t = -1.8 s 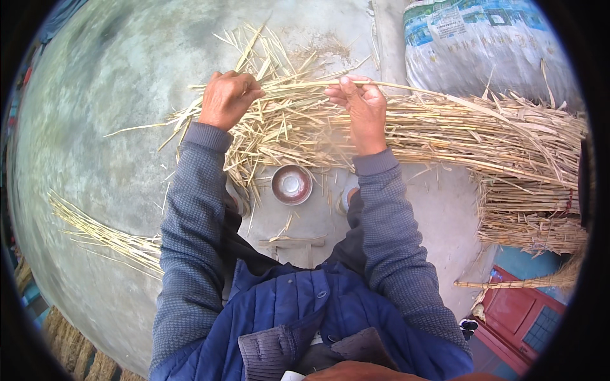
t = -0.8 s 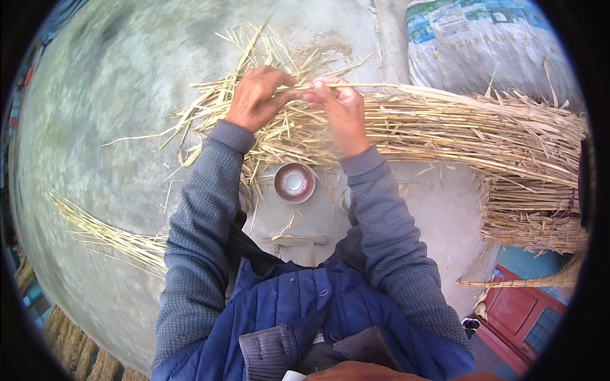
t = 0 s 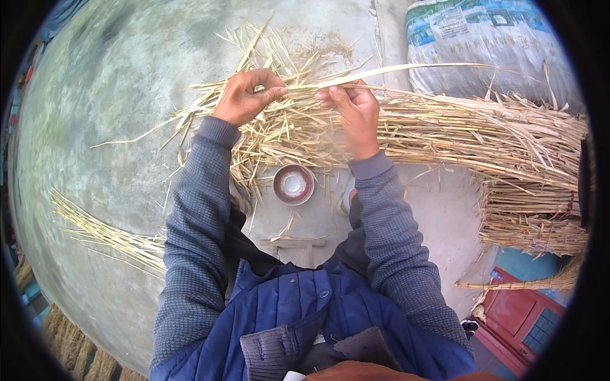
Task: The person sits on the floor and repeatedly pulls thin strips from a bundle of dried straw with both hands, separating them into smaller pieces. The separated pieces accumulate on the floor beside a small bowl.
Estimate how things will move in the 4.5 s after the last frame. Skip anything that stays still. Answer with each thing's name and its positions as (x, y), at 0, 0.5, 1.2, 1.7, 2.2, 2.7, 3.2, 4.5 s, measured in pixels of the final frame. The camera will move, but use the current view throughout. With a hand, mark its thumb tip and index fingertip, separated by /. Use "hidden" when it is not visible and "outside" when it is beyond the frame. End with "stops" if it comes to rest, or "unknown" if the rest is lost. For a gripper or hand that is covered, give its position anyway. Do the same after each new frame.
long dried straw stalk: (324, 87) (330, 93) (319, 83) (315, 88) (309, 91) (301, 82) (306, 89) (299, 89)
left hand: (286, 92)/(278, 89) (295, 79)/(291, 78) (259, 94)/(249, 91) (305, 94)/(297, 92) (281, 88)/(270, 76) (262, 90)/(255, 87) (305, 92)/(299, 86) (276, 96)/(267, 95)
right hand: (332, 87)/(329, 82) (333, 89)/(332, 89) (360, 79)/(358, 80) (331, 85)/(326, 85) (333, 86)/(328, 85) (349, 84)/(345, 78) (339, 85)/(335, 84) (346, 82)/(341, 84)

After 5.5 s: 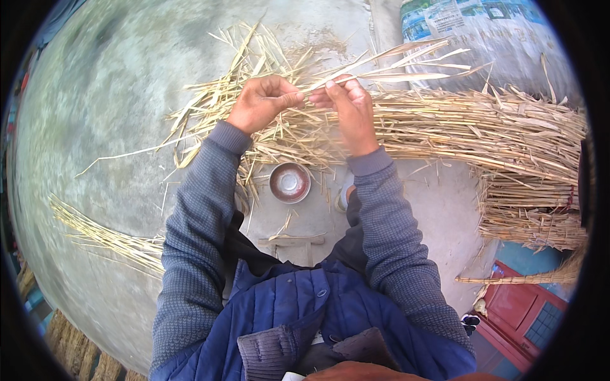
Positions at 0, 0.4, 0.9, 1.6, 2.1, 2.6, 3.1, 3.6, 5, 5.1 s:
long dried straw stalk: (295, 95) (281, 103) (276, 94) (274, 105) (270, 102) (184, 137) (119, 189) (143, 256) hidden hidden
left hand: (300, 94)/(297, 96) (229, 65)/(223, 64) (284, 99)/(275, 96) (244, 77)/(238, 79) (275, 107)/(270, 99) (257, 116)/(251, 112) (186, 159)/(185, 158) (198, 266)/(194, 269) (281, 149)/(276, 140) (282, 172)/(280, 166)
right hand: (331, 82)/(326, 86) (345, 81)/(339, 84) (331, 80)/(328, 83) (331, 88)/(333, 87) (329, 88)/(334, 84) (327, 109)/(331, 102) (322, 90)/(329, 71) (313, 123)/(312, 106) (395, 141)/(399, 129) (395, 143)/(398, 131)

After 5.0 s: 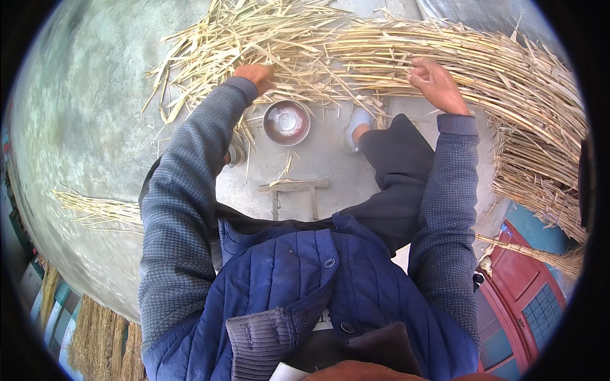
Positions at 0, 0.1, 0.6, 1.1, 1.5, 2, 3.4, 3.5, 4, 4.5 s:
long dried straw stalk: hidden hidden hidden hidden hidden (490, 81) (472, 29) (473, 23) (467, 19) (460, 13)
loose pile of straw husks: (250, 48) (249, 54) (247, 41) (238, 23) stops
left hand: (272, 87)/(265, 78) (277, 112)/(275, 105) (243, 63)/(243, 52) (271, 113)/(272, 113) (277, 132)/(275, 134) (295, 104)/(286, 97) (283, 48)/(279, 26) (280, 39)/(277, 27) (253, 31)/(251, 27) (240, 38)/(239, 35)
right hand: (409, 75)/(414, 62) (410, 78)/(413, 64) (406, 89)/(406, 62) (402, 90)/(407, 67) (441, 75)/(447, 71) (475, 73)/(488, 76) (476, 19)/(460, 21) (480, 15)/(462, 18) (465, 5)/(447, 10) outside/(443, 8)

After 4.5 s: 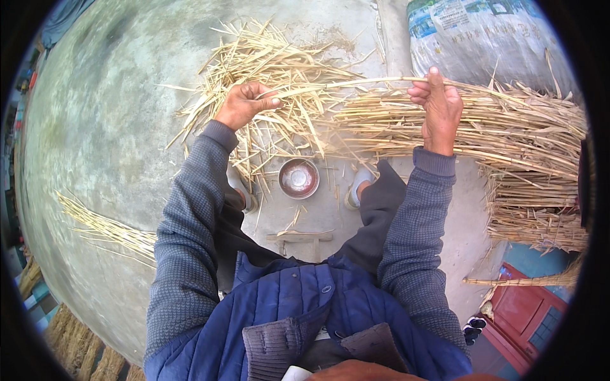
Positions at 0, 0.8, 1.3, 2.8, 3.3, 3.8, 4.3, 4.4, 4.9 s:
long dried straw stalk: (434, 81) (423, 82) (427, 72) (401, 77) (401, 81) (421, 75) (392, 80) (390, 80) (378, 80)
left hand: (276, 100)/(275, 98) (304, 83)/(299, 75) (283, 82)/(277, 79) (284, 91)/(277, 82) (252, 68)/(243, 66) (256, 97)/(249, 90) (301, 93)/(293, 86) (306, 94)/(299, 86) (286, 98)/(280, 90)
right hand: (435, 68)/(423, 78) (408, 71)/(400, 79) (393, 72)/(386, 75) (379, 70)/(375, 74) (369, 73)/(366, 78) (379, 70)/(376, 72) (348, 80)/(348, 76) (345, 79)/(344, 77) (356, 73)/(354, 77)

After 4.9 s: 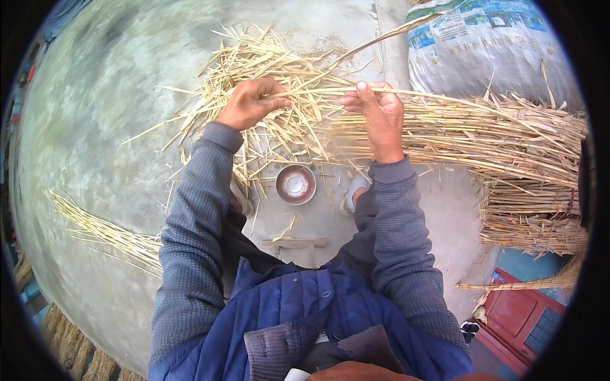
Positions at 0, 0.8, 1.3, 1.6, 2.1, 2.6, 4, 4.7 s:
long dried straw stalk: (381, 90) (381, 91) (374, 90) (380, 92) (369, 90) (367, 91) stops
left hand: (291, 105)/(285, 96) (268, 83)/(268, 85) (289, 105)/(285, 101) (248, 78)/(248, 79) (265, 100)/(260, 97) (279, 105)/(272, 93) (250, 76)/(238, 70) (269, 77)/(262, 80)
right hand: (362, 83)/(359, 87) (360, 81)/(358, 88) (355, 81)/(353, 88) (357, 84)/(354, 90) (359, 82)/(357, 89) (339, 83)/(339, 90) (353, 83)/(354, 86) (343, 85)/(345, 88)

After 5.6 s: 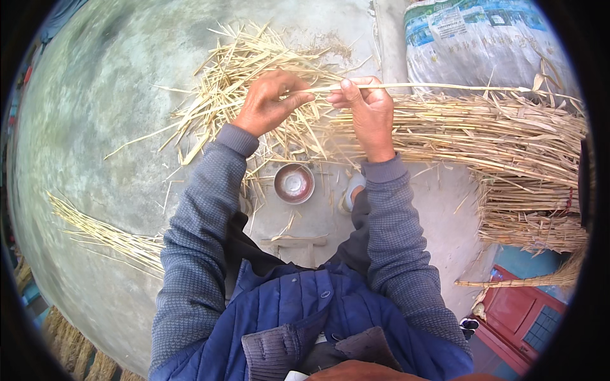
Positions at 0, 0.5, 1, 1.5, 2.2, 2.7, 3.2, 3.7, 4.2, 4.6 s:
long dried straw stalk: (353, 87) (355, 87) (336, 84) (329, 86) (334, 85) (325, 86) (317, 87) (320, 95) (313, 82) (312, 81)
left hand: (309, 96)/(302, 89) (269, 71)/(257, 61) (261, 99)/(254, 87) (306, 95)/(301, 88) (235, 51)/(223, 43) (275, 103)/(265, 97) (297, 99)/(288, 101) (266, 68)/(262, 71) (291, 91)/(282, 85) (302, 88)/(296, 83)
right hand: (347, 81)/(346, 83) (346, 82)/(345, 85) (368, 74)/(364, 81) (344, 78)/(338, 84) (361, 74)/(355, 83) (352, 75)/(348, 82) (338, 80)/(334, 83) (340, 85)/(336, 86) (343, 77)/(337, 81) (348, 76)/(340, 79)

